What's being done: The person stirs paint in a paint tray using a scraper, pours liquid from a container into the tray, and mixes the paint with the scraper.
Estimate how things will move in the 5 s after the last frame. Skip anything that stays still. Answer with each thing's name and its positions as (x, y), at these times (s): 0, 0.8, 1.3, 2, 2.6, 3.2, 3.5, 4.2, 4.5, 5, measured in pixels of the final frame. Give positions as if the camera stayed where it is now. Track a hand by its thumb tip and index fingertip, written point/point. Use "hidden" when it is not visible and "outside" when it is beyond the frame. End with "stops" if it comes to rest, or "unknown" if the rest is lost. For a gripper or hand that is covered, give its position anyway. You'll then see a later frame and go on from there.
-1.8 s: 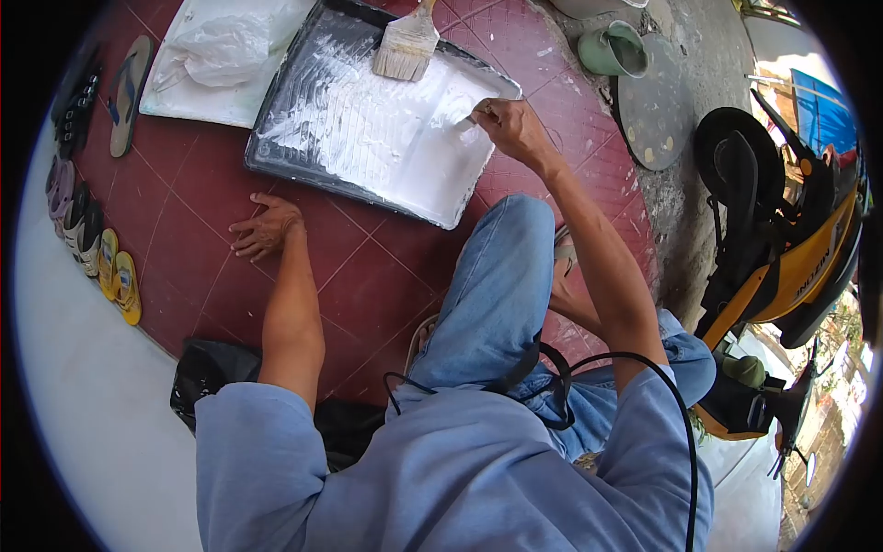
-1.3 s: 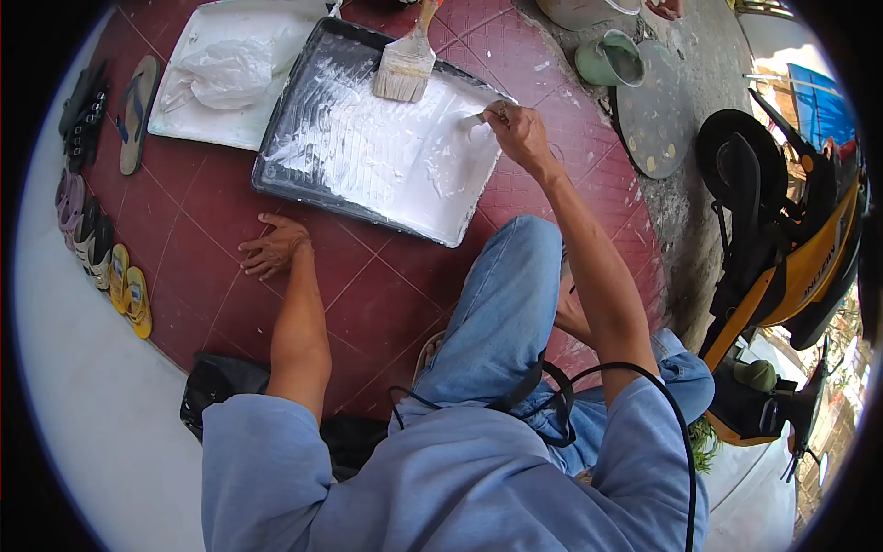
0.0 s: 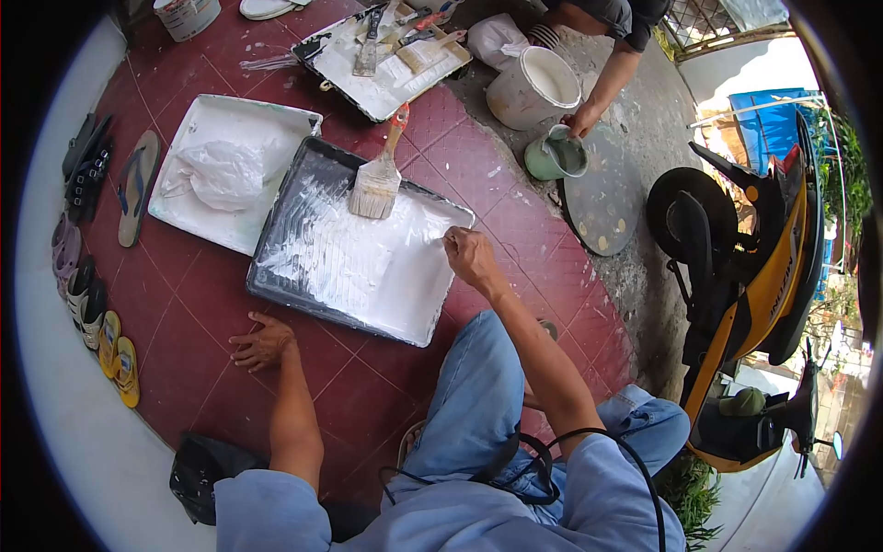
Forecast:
small metal scraper: (441, 241) (436, 246) (426, 246) (416, 299) (411, 294) (412, 305) (413, 300) (416, 273) stops
right hand: (445, 236)/(448, 236) (443, 243)/(445, 243) (432, 248)/(433, 245) (417, 303)/(418, 302) (421, 297)/(422, 294) (421, 304)/(420, 300) (421, 297)/(422, 297) (426, 274)/(426, 274) (429, 263)/(430, 262) (428, 264)/(427, 262)

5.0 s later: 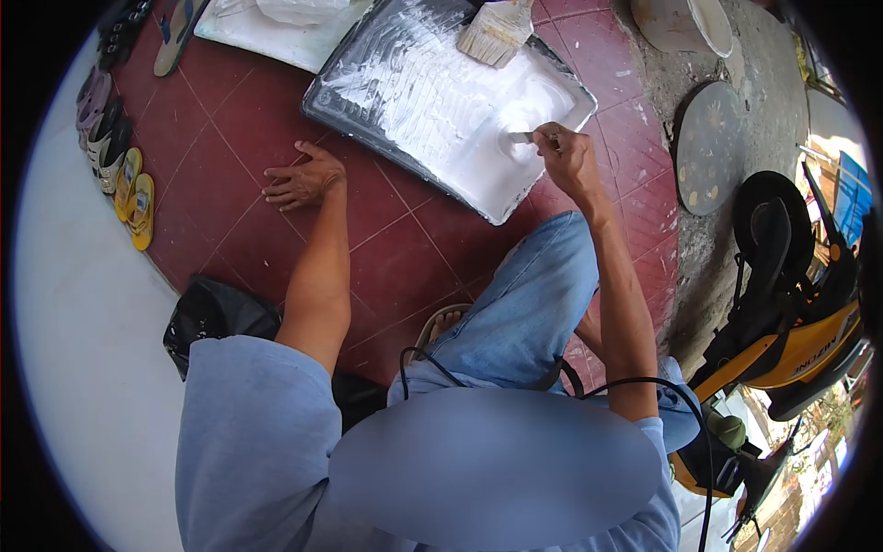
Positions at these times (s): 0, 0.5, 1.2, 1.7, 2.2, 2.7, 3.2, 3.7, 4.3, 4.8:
small metal scraper: (527, 137) (544, 127) (545, 114) (562, 106) (573, 93) (558, 109) (538, 130) (496, 167) (513, 180) (492, 182)
right hand: (538, 136)/(536, 133) (551, 125)/(553, 123) (561, 113)/(558, 113) (570, 104)/(570, 102) (577, 94)/(577, 94) (572, 104)/(571, 105) (547, 134)/(546, 132) (502, 180)/(505, 179) (520, 188)/(520, 188) (505, 192)/(507, 189)

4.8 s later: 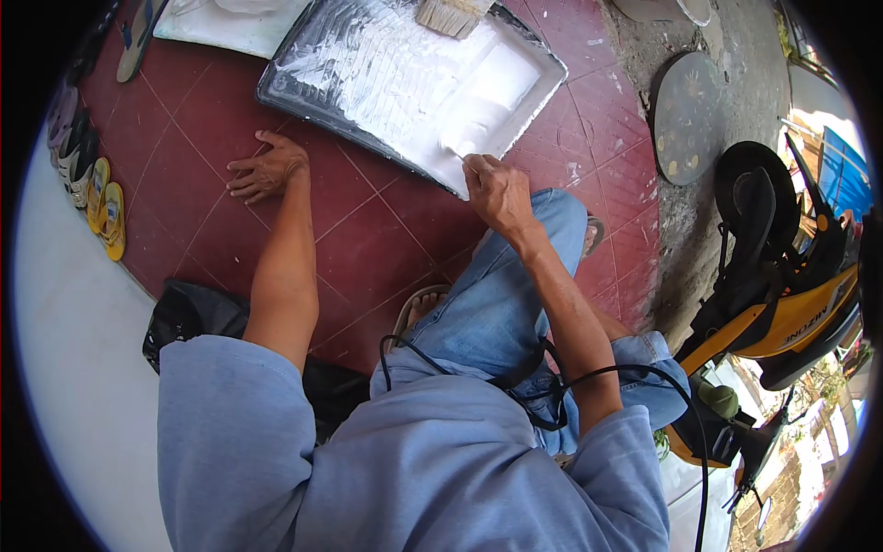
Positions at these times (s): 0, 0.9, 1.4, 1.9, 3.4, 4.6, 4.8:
small metal scraper: (458, 156) (470, 170) (491, 137) (495, 114) (470, 154) (486, 117) (529, 98)
right hand: (472, 165)/(475, 162) (482, 175)/(482, 173) (498, 150)/(498, 149) (502, 123)/(503, 119) (478, 163)/(480, 161) (501, 126)/(503, 125) (543, 107)/(541, 102)

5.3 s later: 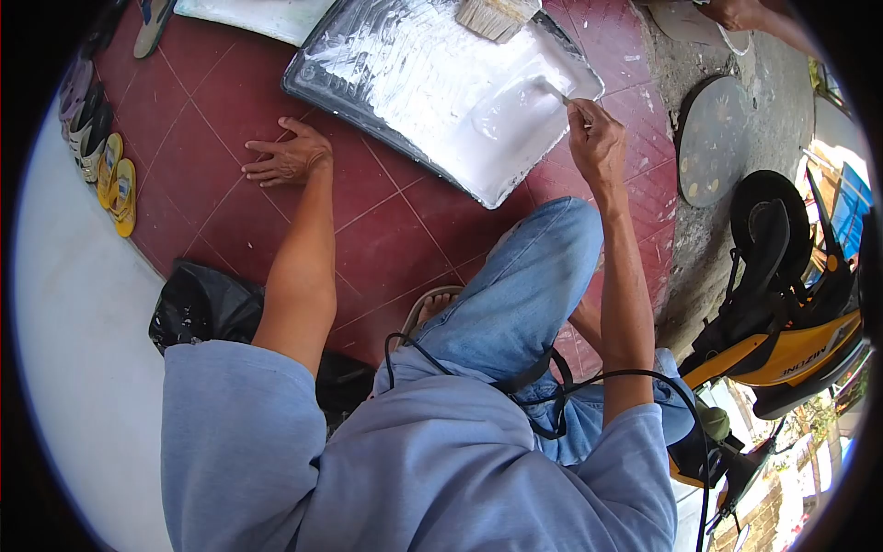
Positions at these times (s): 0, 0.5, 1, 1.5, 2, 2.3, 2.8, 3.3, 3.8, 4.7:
small metal scraper: (559, 95) (501, 147) (497, 188) (518, 149) (496, 154) (499, 153) (516, 142) (495, 168) (505, 154) (497, 173)
right hand: (571, 107)/(571, 103) (508, 165)/(510, 159) (507, 201)/(508, 201) (526, 160)/(527, 158) (509, 159)/(508, 156) (513, 158)/(516, 159) (524, 156)/(525, 157) (505, 174)/(506, 175) (512, 164)/(515, 168) (508, 185)/(508, 185)

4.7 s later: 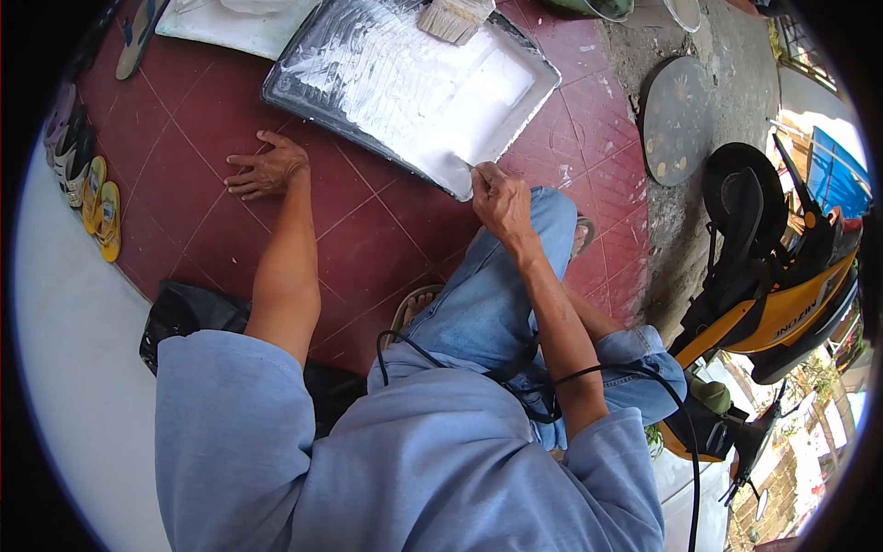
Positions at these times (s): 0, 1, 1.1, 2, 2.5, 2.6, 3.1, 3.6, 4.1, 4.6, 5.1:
small metal scraper: (466, 164) (476, 145) (463, 157) (491, 114) (518, 92) (506, 101) (526, 85) (525, 76) (550, 82) (560, 78) (560, 78)
right hand: (477, 174)/(477, 175) (480, 152)/(481, 153) (474, 158)/(475, 161) (506, 113)/(506, 113) (524, 93)/(524, 93) (517, 97)/(516, 97) (535, 83)/(536, 85) (542, 76)/(539, 76) (557, 80)/(555, 84) (686, 230)/(688, 244) (677, 412)/(680, 425)

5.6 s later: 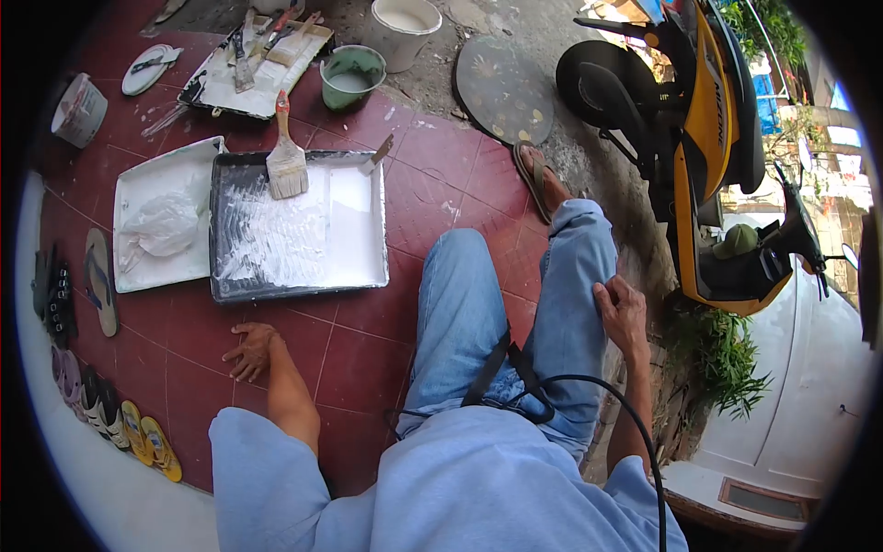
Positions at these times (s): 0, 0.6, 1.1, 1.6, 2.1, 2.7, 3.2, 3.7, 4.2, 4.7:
small metal scraper: (378, 155) (378, 155) (378, 155) (378, 155) (378, 155) (378, 155) (378, 155) (374, 154) (363, 178) (354, 205)
left hand: (236, 315)/(218, 342) (230, 329)/(221, 361) (237, 334)/(225, 361) (298, 454)/(308, 457) (512, 372)/(525, 396) (555, 383)/(572, 392) (340, 463)/(338, 464) (299, 369)/(293, 369) (284, 328)/(275, 337) (295, 352)/(289, 355)
right hand: (597, 287)/(609, 297) (629, 302)/(637, 316) (525, 265)/(530, 256) (522, 255)/(522, 229) (525, 251)/(525, 226) (526, 250)/(526, 226) (521, 242)/(527, 219) (377, 154)/(381, 153) (365, 180)/(364, 176) (357, 194)/(359, 194)

